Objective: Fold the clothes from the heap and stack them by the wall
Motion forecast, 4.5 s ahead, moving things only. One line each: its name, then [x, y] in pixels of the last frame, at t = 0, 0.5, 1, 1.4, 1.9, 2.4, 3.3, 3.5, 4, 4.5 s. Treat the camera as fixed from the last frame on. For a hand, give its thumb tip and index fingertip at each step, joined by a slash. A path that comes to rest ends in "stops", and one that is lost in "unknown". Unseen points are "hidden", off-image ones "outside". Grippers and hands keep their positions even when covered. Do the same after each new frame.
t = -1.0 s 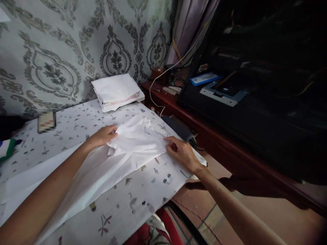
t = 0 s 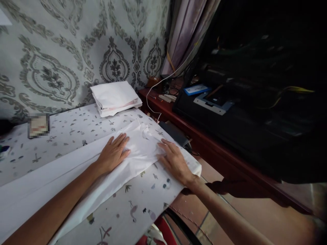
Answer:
white T-shirt: [95, 174] [94, 172] [98, 173] [98, 167] [95, 174] [92, 175] [90, 175] [96, 172] [90, 176] [95, 174]
left hand: [129, 151]/[129, 139] [120, 136]/[120, 135] [118, 135]/[120, 133] [119, 179]/[123, 165] [14, 240]/[17, 237] outside [40, 222]/[51, 196] [60, 220]/[59, 193] [18, 240]/[19, 210] [20, 241]/[20, 209]
right hand: [158, 155]/[156, 146] [166, 155]/[164, 154] [170, 151]/[171, 154] [124, 156]/[117, 149] [109, 158]/[108, 145] [111, 154]/[108, 145] [97, 164]/[95, 153] [96, 170]/[91, 159] [103, 152]/[100, 147] [117, 144]/[117, 142]

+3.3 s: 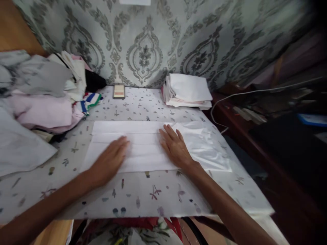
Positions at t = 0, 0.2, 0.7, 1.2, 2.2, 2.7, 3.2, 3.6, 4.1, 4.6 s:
white T-shirt: [156, 146] [158, 146] [157, 147] [156, 148] [157, 147] [155, 146] [176, 148] [181, 149] stops
left hand: [123, 156]/[128, 144] [129, 163]/[130, 145] [109, 157]/[108, 140] [109, 159]/[109, 140] [101, 125]/[98, 122] [100, 123]/[98, 119] [154, 117]/[152, 112] [165, 123]/[163, 121] [158, 131]/[161, 130] [156, 154]/[157, 142]
right hand: [162, 141]/[159, 131] [157, 145]/[154, 134] [174, 134]/[168, 128] [180, 133]/[178, 132] [90, 174]/[88, 172] [94, 168]/[90, 163] [161, 166]/[162, 168] [170, 167]/[166, 153] [165, 151]/[167, 159] [166, 142]/[160, 133]

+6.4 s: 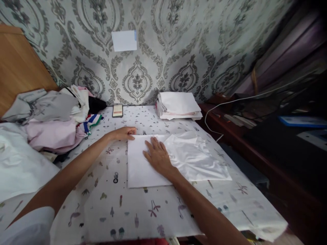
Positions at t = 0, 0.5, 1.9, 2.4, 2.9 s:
left hand: [136, 140]/[133, 137] [130, 141]/[127, 137] [132, 191]/[133, 191] [121, 170]/[122, 173] [131, 138]/[128, 137]
right hand: [144, 151]/[146, 141] [144, 152]/[146, 142] [144, 152]/[145, 143] [145, 152]/[145, 144] [133, 184]/[132, 185]

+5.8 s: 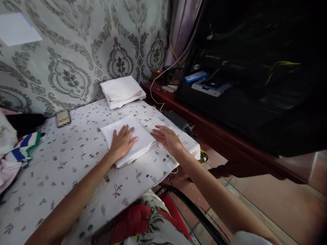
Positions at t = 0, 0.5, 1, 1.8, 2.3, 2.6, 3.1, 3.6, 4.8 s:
white T-shirt: [129, 140] [128, 139] [120, 139] [120, 140] [123, 138] [125, 140] [121, 139] [119, 144] [124, 143]
left hand: [137, 137]/[133, 129] [144, 140]/[142, 131] [107, 126]/[109, 123] [106, 127]/[106, 130] [125, 115]/[123, 119] [133, 115]/[132, 118] [121, 160]/[125, 161] [116, 175]/[121, 170] [106, 134]/[106, 133]
right hand: [158, 127]/[154, 127] [157, 143]/[153, 138] [151, 135]/[146, 133] [126, 126]/[128, 118] [133, 134]/[132, 130] [133, 136]/[132, 129] [133, 136]/[132, 131] [132, 136]/[132, 132] [137, 127]/[139, 123]

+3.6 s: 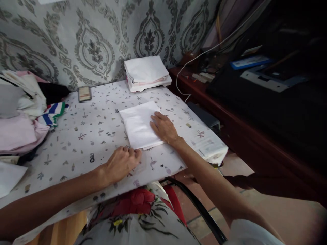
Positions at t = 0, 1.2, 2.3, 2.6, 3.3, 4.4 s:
white T-shirt: [144, 125] [147, 126] [110, 131] [132, 92] [149, 55] [131, 62]
pink printed T-shirt: [19, 135] [19, 135] [19, 135] [19, 135] [19, 135] [3, 136]
left hand: [130, 156]/[135, 153] [125, 115]/[124, 114] [101, 139]/[111, 134] [114, 112]/[117, 101] [131, 79]/[127, 71] [52, 125]/[55, 118]
right hand: [151, 123]/[150, 118] [157, 114]/[160, 110] [132, 119]/[132, 118] unknown

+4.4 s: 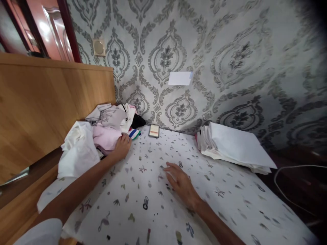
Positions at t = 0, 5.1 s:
pink printed T-shirt: [107, 138] [198, 186]
left hand: [127, 144]/[131, 139] [151, 162]/[149, 159]

